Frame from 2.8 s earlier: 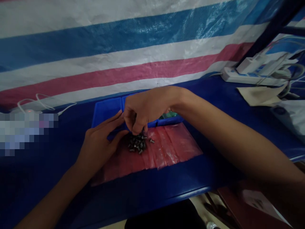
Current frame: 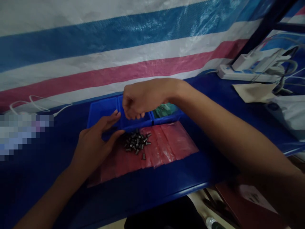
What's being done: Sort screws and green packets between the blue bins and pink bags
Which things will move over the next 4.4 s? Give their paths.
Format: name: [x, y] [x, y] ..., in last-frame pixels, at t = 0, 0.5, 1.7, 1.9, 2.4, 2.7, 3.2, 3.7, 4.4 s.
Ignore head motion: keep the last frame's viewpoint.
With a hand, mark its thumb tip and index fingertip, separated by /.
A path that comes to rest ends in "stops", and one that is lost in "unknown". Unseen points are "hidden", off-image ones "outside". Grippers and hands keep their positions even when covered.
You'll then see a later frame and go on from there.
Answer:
bunch of green packets: [164, 109] [164, 109] [164, 109] [164, 109] [164, 109] [164, 109] [164, 109] [158, 104] [109, 153]
left hand: [121, 127]/[120, 117] [121, 128]/[127, 122] [120, 132]/[124, 129] [120, 132]/[125, 130] [122, 132]/[126, 127] [122, 131]/[126, 128] [121, 132]/[126, 131] [123, 132]/[128, 130] [94, 162]/[95, 145]

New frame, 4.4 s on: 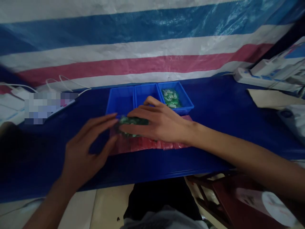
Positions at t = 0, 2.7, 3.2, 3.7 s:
bunch of green packets: [132, 125] [141, 127] stops

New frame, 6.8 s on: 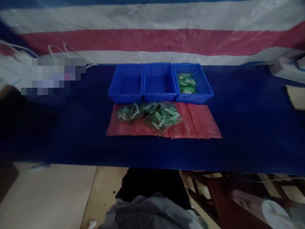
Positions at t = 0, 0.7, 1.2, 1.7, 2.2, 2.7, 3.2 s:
bunch of green packets: [187, 83] [187, 83] [180, 78] [135, 86] [146, 107] [165, 107] [169, 107]

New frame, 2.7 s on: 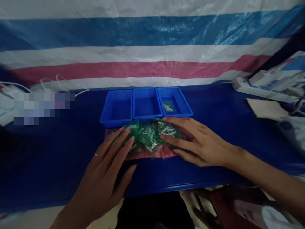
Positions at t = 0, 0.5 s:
left hand: [131, 162]/[135, 138] [131, 159]/[141, 152]

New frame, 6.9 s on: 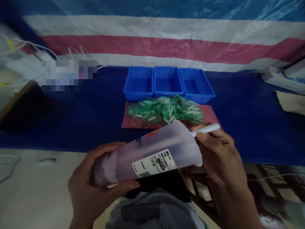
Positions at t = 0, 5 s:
translucent plastic drink cup: [148, 156] [254, 188]

